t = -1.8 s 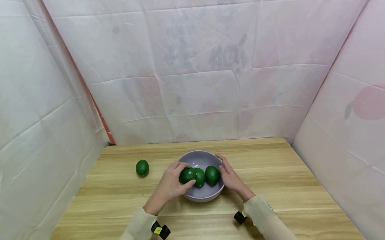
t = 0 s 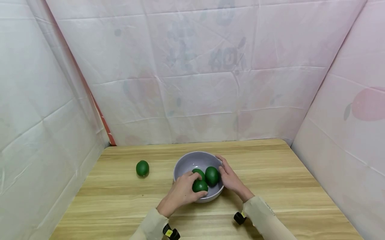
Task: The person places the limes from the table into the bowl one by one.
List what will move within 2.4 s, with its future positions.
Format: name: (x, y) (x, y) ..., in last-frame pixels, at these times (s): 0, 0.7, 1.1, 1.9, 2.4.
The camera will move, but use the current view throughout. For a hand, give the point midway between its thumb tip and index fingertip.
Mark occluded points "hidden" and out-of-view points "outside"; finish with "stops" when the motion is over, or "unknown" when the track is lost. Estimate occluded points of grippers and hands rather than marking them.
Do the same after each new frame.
left hand: (211, 190) (210, 191) (210, 190) (196, 164) (176, 157)

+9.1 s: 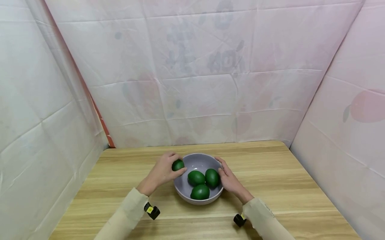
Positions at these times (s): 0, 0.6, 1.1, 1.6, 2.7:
green lime: (177, 166) (183, 172) (186, 177) (188, 180) (187, 183)
left hand: (190, 167) (195, 173) (198, 178) stops

